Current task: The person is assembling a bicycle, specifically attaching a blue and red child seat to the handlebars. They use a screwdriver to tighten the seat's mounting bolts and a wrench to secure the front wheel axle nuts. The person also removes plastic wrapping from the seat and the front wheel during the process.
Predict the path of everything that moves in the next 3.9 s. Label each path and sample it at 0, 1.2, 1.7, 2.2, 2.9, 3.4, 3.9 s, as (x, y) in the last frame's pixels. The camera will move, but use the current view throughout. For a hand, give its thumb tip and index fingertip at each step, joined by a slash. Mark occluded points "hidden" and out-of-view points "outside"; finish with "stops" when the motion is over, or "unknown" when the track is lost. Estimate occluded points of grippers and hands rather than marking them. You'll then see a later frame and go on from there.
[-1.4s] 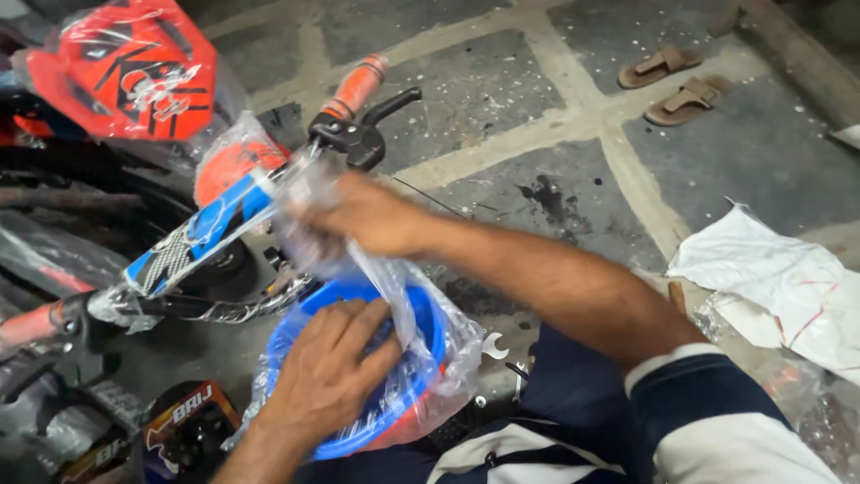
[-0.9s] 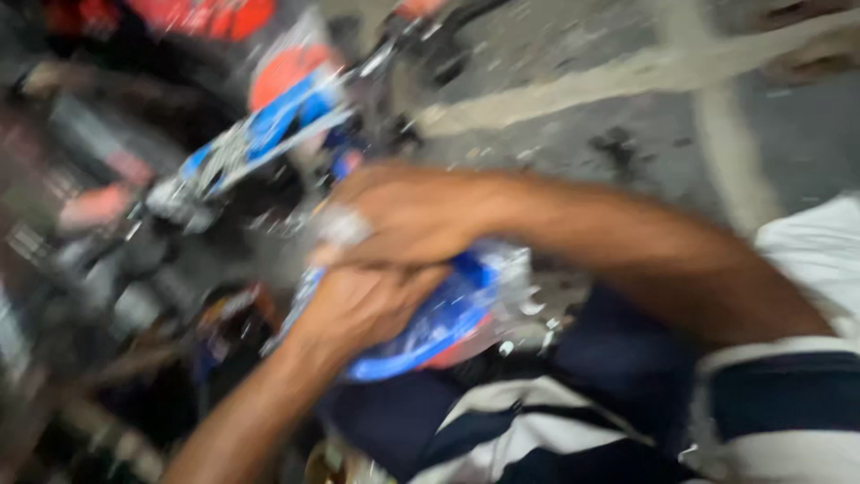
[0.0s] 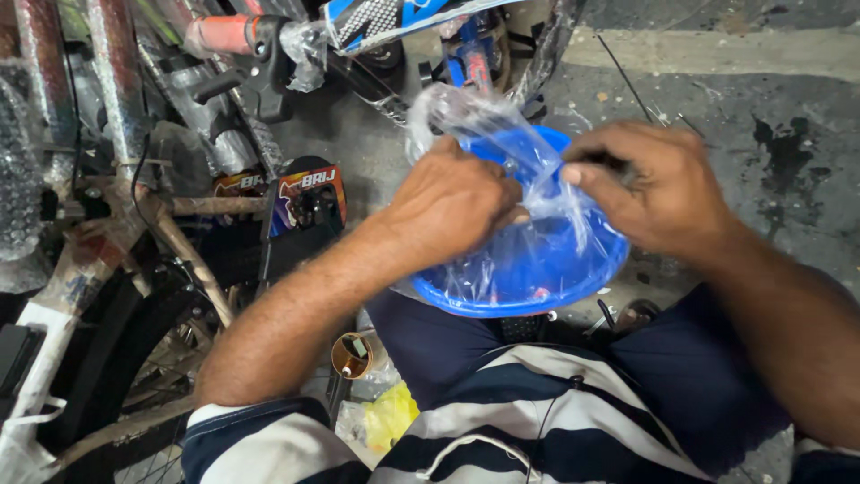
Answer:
clear plastic wrapping: (517, 195) (542, 241) (519, 256) (504, 269) (503, 261) (577, 252) (544, 242)
left hand: (522, 220)/(502, 206) (504, 260)/(506, 201) (498, 258)/(490, 225) (484, 255)/(479, 223) (466, 283)/(472, 230) (546, 281)/(510, 275) (512, 237)/(521, 192)
right hand: (567, 184)/(570, 148) (554, 192)/(537, 198) (539, 232)/(565, 252) (535, 248)/(539, 253) (554, 225)/(537, 217) (610, 133)/(613, 110) (615, 163)/(609, 138)

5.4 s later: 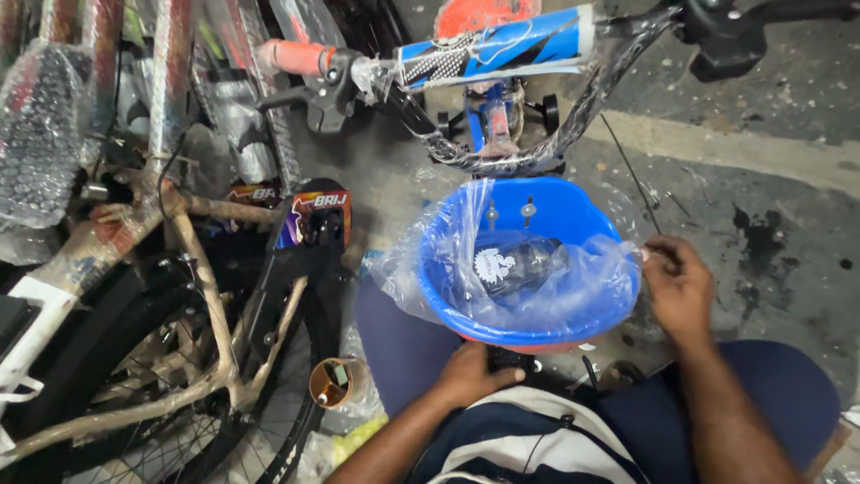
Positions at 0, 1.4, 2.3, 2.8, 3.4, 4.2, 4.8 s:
child's bicycle with blue and red basket: (517, 199) (503, 178) (531, 181) (519, 147) stops
clear plastic wrapping: (544, 289) (594, 183) stops
clear plastic bag: hidden outside outside outside (778, 393) (559, 263) (576, 281)
left hand: (513, 365)/(497, 329) (470, 259)/(448, 251) (468, 266)/(437, 234) (495, 265)/(469, 230) (649, 374)/(673, 353) (488, 270)/(490, 266) (535, 316)/(507, 280)
right hand: (647, 259)/(651, 243) (686, 452)/(703, 454) outside outside (621, 412)/(621, 388) (614, 261)/(617, 255) (612, 274)/(617, 275)

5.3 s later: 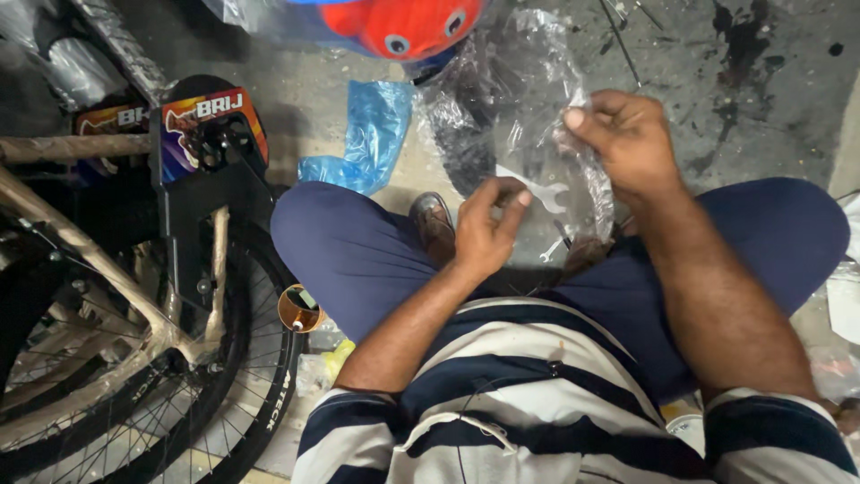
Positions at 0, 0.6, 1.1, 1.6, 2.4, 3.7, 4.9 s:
clear plastic bag: (517, 128) (553, 178) (587, 188) (540, 220) (497, 217) outside outside
left hand: (533, 193)/(524, 179) (448, 136)/(443, 130) (444, 125)/(458, 127) (478, 126)/(485, 119) (297, 146)/(309, 67) outside outside
right hand: (568, 116)/(571, 119) (585, 148)/(589, 134) (591, 120)/(569, 124) (560, 125)/(547, 121) (689, 90)/(654, 31) outside outside

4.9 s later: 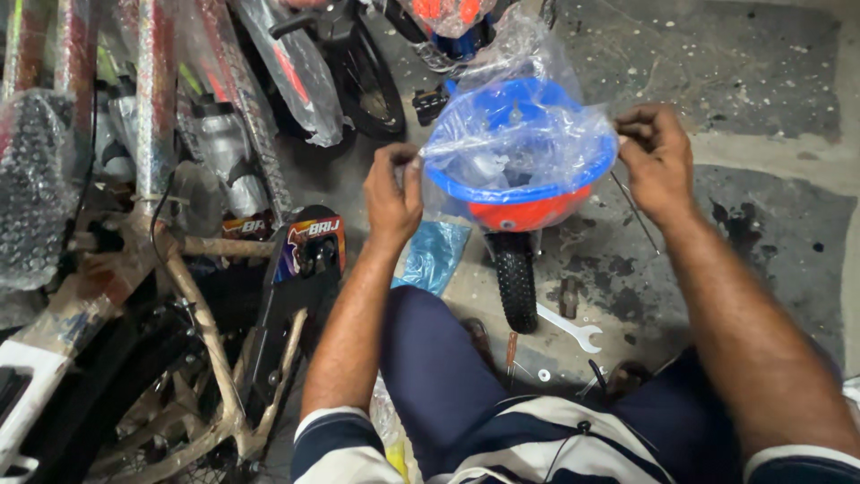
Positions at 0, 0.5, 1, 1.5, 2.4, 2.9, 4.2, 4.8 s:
child's bicycle with blue and red basket: (513, 121) (513, 121) (513, 121) (513, 121) (513, 121) (513, 121) (547, 96) (541, 98)
clear plastic bag: (517, 114) (506, 106) (469, 100) (468, 118) (519, 115) (541, 114) (536, 116) (524, 111)
left hand: (416, 161)/(411, 151) (413, 155)/(411, 149) (409, 170)/(397, 160) (414, 179)/(409, 169) (456, 211)/(463, 194) (527, 207)/(534, 176) (559, 191)/(532, 183) (555, 197)/(540, 162)
right hand: (618, 138)/(629, 118) (527, 190)/(512, 177) (479, 129)/(473, 122) (458, 176)/(467, 160) (547, 206)/(536, 192) (554, 211)/(551, 193) (622, 177)/(590, 121) (616, 177)/(593, 126)

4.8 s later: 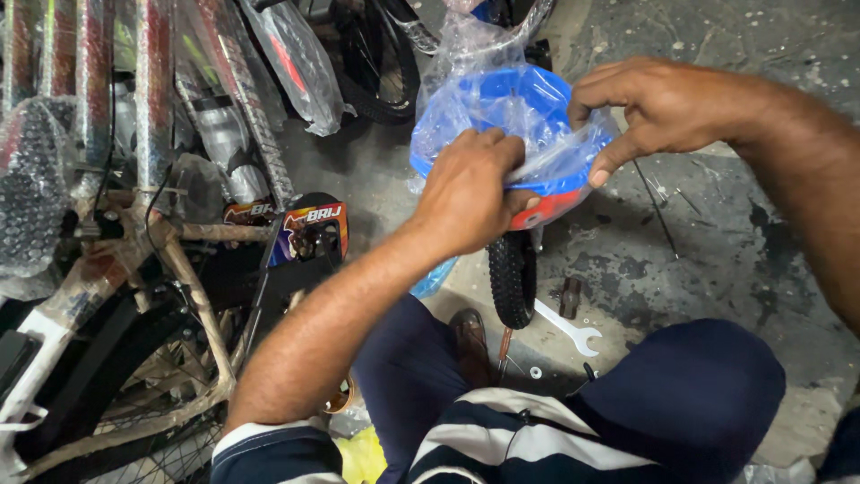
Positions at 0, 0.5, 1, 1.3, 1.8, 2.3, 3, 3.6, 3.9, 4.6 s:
child's bicycle with blue and red basket: (511, 105) (498, 110) (484, 117) (488, 107) (499, 108) (458, 113) (480, 103) (476, 95) (458, 85) (454, 73)
clear plastic bag: (504, 114) (498, 116) (484, 129) (484, 121) (487, 123) (473, 131) (487, 123) (481, 115) (462, 105) (463, 99)
left hand: (530, 204)/(517, 168) (543, 207)/(521, 170) (529, 205)/(521, 199) (522, 207)/(513, 208) (513, 216)/(509, 210) (515, 213)/(507, 205) (505, 196)/(499, 182) (502, 180)/(498, 171) (486, 169)/(482, 162) (492, 162)/(479, 161)
right hand: (597, 186)/(579, 131) (592, 189)/(572, 136) (568, 175)/(570, 139) (571, 173)/(565, 141) (577, 124)/(555, 100) (560, 133)/(542, 115) (580, 163)/(570, 119) (570, 155)/(572, 114) (541, 140)/(561, 98) (546, 132)/(557, 91)

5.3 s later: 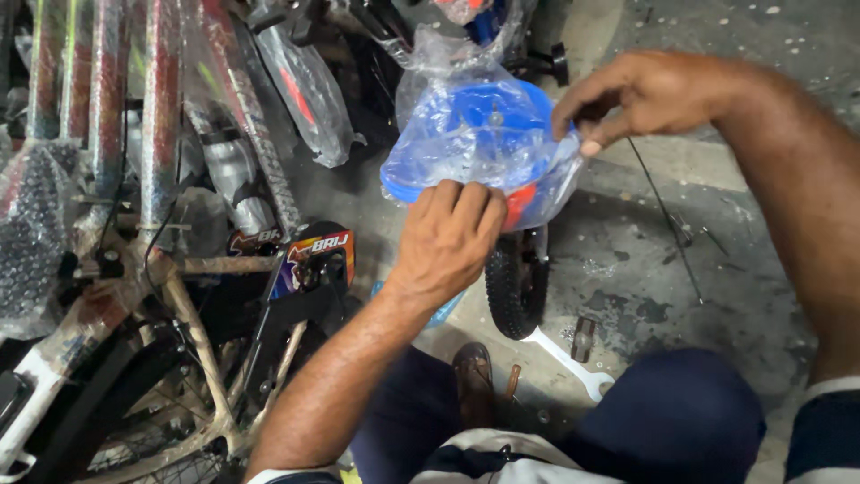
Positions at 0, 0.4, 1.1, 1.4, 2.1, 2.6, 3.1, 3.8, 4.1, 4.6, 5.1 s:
child's bicycle with blue and red basket: (481, 114) (490, 119) (468, 151) (465, 149) (481, 142) (450, 160) (491, 155) (479, 163) (481, 176) (482, 188) (477, 188)
clear plastic bag: (477, 134) (481, 146) (466, 178) (458, 177) (470, 172) (442, 193) (486, 186) (464, 201) (467, 219) (466, 229) (460, 228)
left hand: (489, 221)/(495, 194) (484, 234)/(493, 205) (457, 266)/(457, 239) (458, 262)/(458, 239) (461, 247)/(455, 236) (340, 204)/(368, 190) (393, 191)/(417, 159) (378, 191)/(398, 161) (382, 201)/(398, 171) (390, 207)/(404, 175) (412, 168)/(417, 138)
right hand: (580, 155)/(552, 127) (582, 166)/(543, 145) (565, 191)/(554, 164) (559, 188)/(557, 173) (574, 146)/(566, 132) (546, 172)/(538, 158) (591, 144)/(590, 126) (572, 165)/(586, 156) (586, 179)/(599, 176) (587, 201)/(597, 202) (578, 207)/(585, 205)

